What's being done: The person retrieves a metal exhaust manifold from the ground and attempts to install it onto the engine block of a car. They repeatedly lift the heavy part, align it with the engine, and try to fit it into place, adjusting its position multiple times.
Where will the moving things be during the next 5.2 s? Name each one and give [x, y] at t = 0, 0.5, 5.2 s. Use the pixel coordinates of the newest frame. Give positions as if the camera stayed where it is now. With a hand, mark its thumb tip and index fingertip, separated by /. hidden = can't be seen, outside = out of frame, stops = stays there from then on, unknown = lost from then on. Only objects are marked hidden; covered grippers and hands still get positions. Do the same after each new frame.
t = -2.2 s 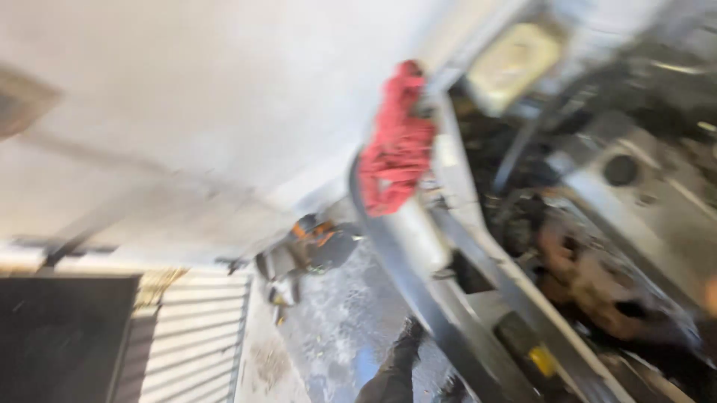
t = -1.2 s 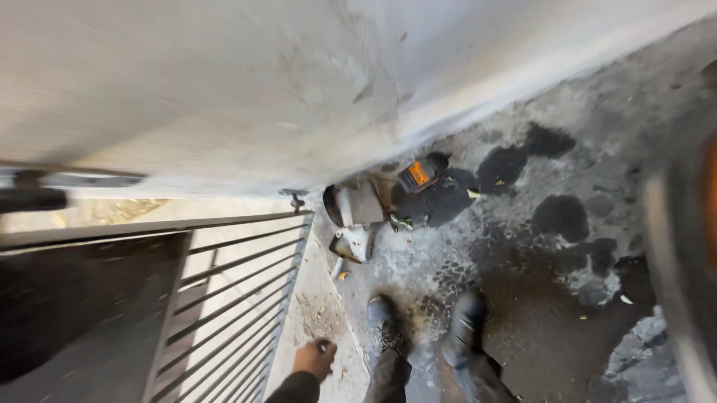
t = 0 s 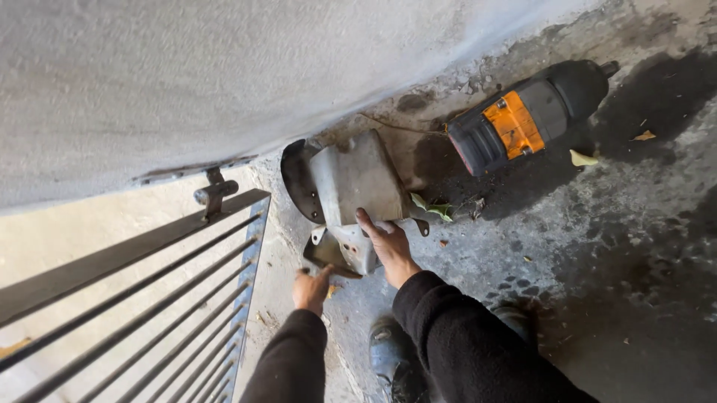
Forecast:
large curved sheet-metal heat shield: [347, 180] [388, 200] hidden
stamped exhaust manifold cover with holes: [358, 246] [386, 272] hidden
small metal shield with attached pipe: [327, 256] [318, 312] hidden
left hand: [331, 266]/[310, 269] [310, 326]/[315, 325] unknown
right hand: [359, 216]/[368, 221] [406, 234]/[408, 230] unknown

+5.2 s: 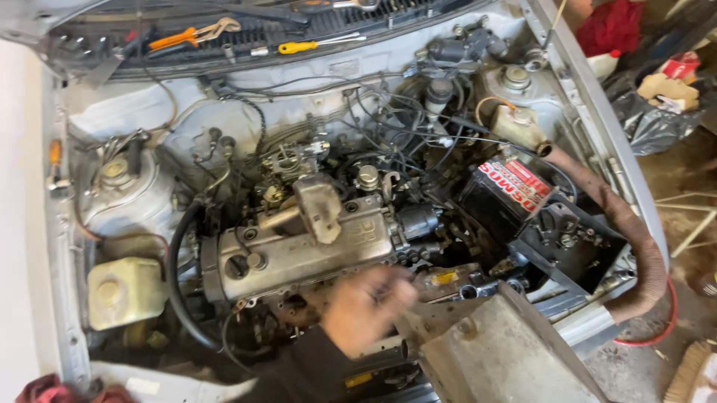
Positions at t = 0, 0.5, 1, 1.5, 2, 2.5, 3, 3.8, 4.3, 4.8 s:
large curved sheet-metal heat shield: hidden [339, 287] [321, 212] [333, 212] [340, 227] stops
stamped exhaust manifold cover with holes: hidden hidden [495, 382] [485, 381] [424, 298] [309, 287] [323, 321] [322, 329] [321, 337] [324, 337]
left hand: [401, 286]/[397, 279] [275, 282]/[292, 284] [283, 196]/[290, 196] [313, 200]/[308, 206] [360, 276]/[383, 281] [296, 299]/[284, 275] [314, 327]/[308, 306] [257, 332]/[241, 327] [260, 347]/[255, 348] [269, 345]/[265, 353]

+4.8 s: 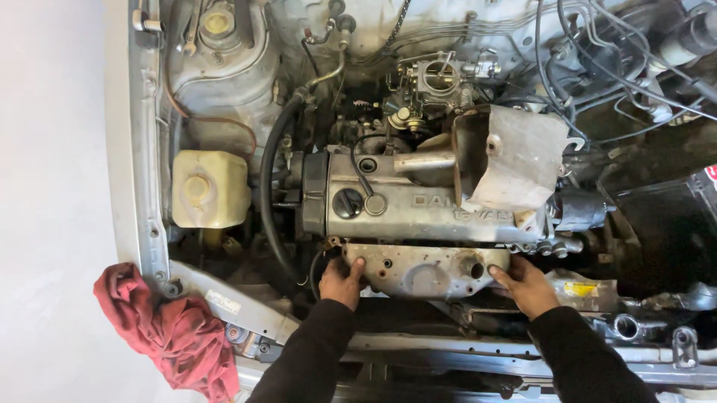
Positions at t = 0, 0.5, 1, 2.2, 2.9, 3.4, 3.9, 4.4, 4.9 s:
stamped exhaust manifold cover with holes: [425, 272] [421, 271] [422, 272] [425, 273] [418, 280] [410, 282] stops
left hand: [362, 261]/[349, 260] [361, 260]/[351, 260] [363, 262]/[350, 261] [364, 263]/[341, 258] [357, 265]/[345, 265] [348, 267]/[340, 263] [348, 266]/[334, 264] [352, 268]/[333, 269] [345, 265]/[333, 261]
right hand: [494, 269]/[496, 258] [486, 268]/[491, 261] [489, 270]/[493, 261] [487, 265]/[486, 263] [480, 271]/[484, 271] [468, 282]/[476, 276] [463, 289]/[469, 280] [465, 279]/[473, 275] [467, 274]/[475, 270]

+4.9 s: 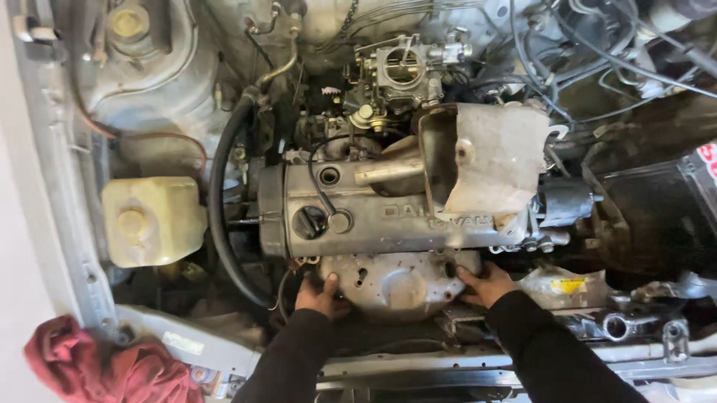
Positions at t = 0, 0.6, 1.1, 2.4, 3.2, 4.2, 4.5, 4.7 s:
stamped exhaust manifold cover with holes: [400, 283] [400, 280] [402, 277] [400, 278] [396, 272] [408, 270] stops
left hand: [333, 275]/[320, 270] [335, 274]/[321, 261] [335, 270]/[326, 261] [331, 274]/[319, 266] [329, 270]/[316, 258] [352, 270]/[330, 267] stops
right hand: [461, 269]/[469, 263] [463, 274]/[474, 260] [465, 271]/[477, 259] [463, 271]/[488, 260] [459, 272]/[489, 250] [467, 272]/[483, 252] stops

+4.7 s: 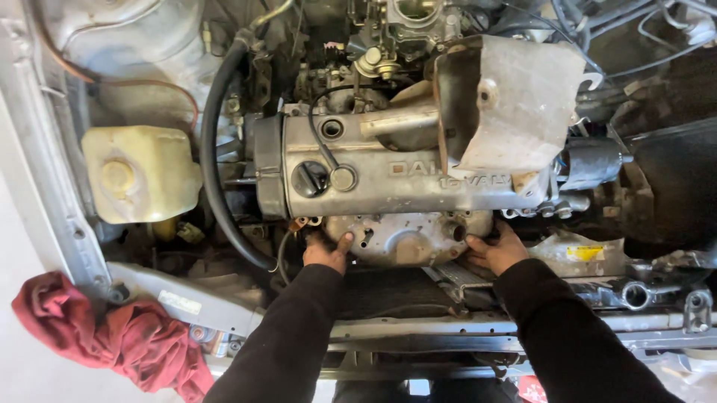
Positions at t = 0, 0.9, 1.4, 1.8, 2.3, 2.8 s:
stamped exhaust manifold cover with holes: [407, 238] [398, 227] [403, 226] [406, 221] [406, 224] [408, 227]
left hand: [349, 237]/[324, 230] [344, 218]/[335, 230] [349, 220]/[329, 230] [351, 213]/[330, 226] [347, 209]/[330, 224] [348, 216]/[339, 226]
right hand: [470, 239]/[485, 218] [464, 214]/[474, 204] [469, 214]/[478, 204] [472, 211]/[479, 201] [470, 209]/[479, 196] [471, 212]/[479, 202]

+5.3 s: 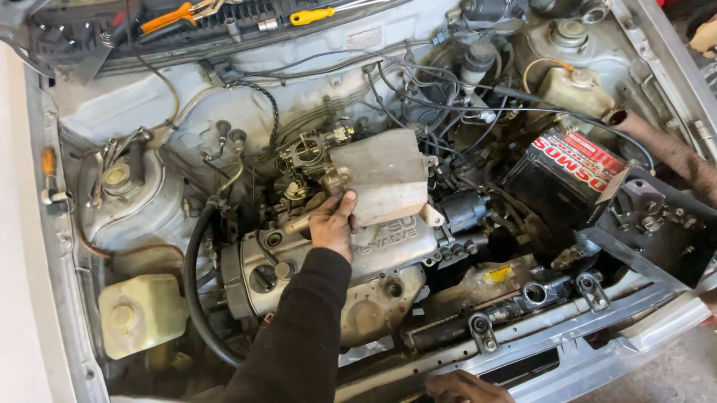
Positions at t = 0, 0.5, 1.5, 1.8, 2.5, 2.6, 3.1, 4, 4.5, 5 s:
large curved sheet-metal heat shield: [381, 177] [380, 199] [361, 400] [366, 397] [341, 390] outside outside outside hidden hidden
stamped exhaust manifold cover with holes: [375, 307] [375, 307] [375, 307] [375, 307] [375, 307] [375, 307] [396, 344] [402, 338] stops
left hand: [352, 194]/[354, 194] [334, 273]/[341, 270] outside/[313, 383] outside/[319, 384] [262, 398]/[267, 374] outside outside outside unknown
right hand: [441, 398]/[432, 377] [437, 285]/[467, 209] outside/[374, 400] outside/[377, 389] [381, 341]/[384, 323] [425, 307]/[429, 297] [446, 311]/[447, 308] [455, 307]/[461, 295] [455, 303]/[460, 289] [454, 309]/[458, 295]

